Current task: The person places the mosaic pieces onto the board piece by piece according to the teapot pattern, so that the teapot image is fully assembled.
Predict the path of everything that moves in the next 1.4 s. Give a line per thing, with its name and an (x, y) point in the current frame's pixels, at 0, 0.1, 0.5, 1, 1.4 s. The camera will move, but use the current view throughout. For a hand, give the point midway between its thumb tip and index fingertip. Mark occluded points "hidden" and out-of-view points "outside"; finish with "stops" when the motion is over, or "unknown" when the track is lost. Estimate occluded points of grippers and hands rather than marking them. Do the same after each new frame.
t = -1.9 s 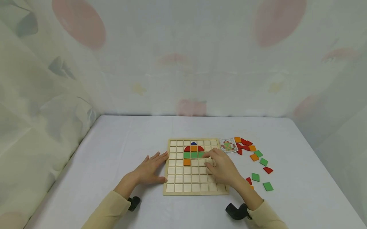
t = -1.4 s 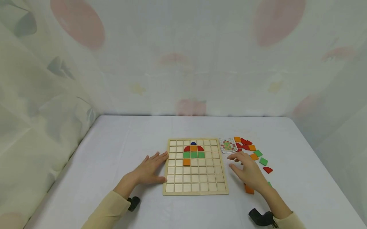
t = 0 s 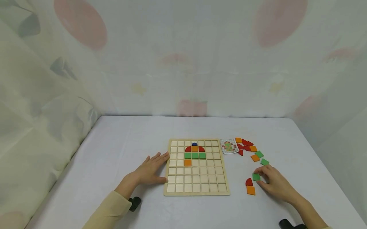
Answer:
green square tile: (256, 177) (256, 177) (256, 176) (246, 169) (232, 163)
right hand: (253, 179) (253, 179) (252, 177) (242, 171) (228, 165)

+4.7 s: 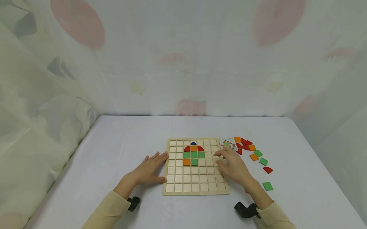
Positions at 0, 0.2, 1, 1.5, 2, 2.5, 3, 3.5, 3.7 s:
orange square tile: (254, 157) (254, 157) (254, 157) (255, 157) (254, 158) (254, 157) (251, 156) (241, 155) hidden
right hand: (212, 160) (221, 159) (248, 156) (249, 158) (250, 159) (250, 158) (247, 158) (237, 158) unknown

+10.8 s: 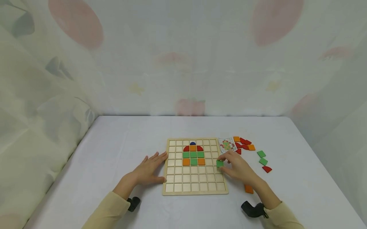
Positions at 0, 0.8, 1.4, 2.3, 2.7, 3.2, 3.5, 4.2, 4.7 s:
green square tile: (220, 163) (195, 166) (187, 169) stops
right hand: (216, 166) (189, 168) (181, 171) (181, 171) (183, 171) (203, 170) (219, 174) (243, 189) (244, 191)

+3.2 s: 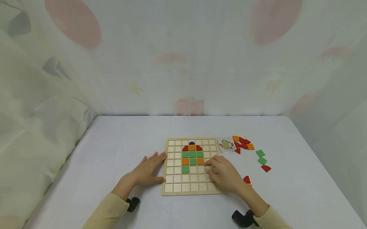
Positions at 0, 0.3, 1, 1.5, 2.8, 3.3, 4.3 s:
orange square tile: (250, 185) (249, 186) (248, 187) (248, 188) (237, 181) (218, 172) (194, 169)
right hand: (202, 170) (219, 174) (242, 189) (244, 190) (233, 182) (213, 175) (190, 170)

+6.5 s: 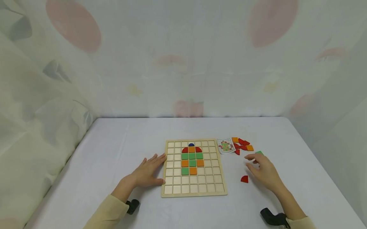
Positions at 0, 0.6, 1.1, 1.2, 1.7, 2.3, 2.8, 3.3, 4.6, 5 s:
green square tile: hidden (262, 162) (262, 162) (262, 162) (261, 161) (250, 159) (233, 159) (214, 163) (201, 170) (201, 170)
right hand: (243, 163) (259, 164) (258, 163) (258, 163) (258, 163) (246, 160) (228, 162) (209, 166) (195, 172) (196, 170)

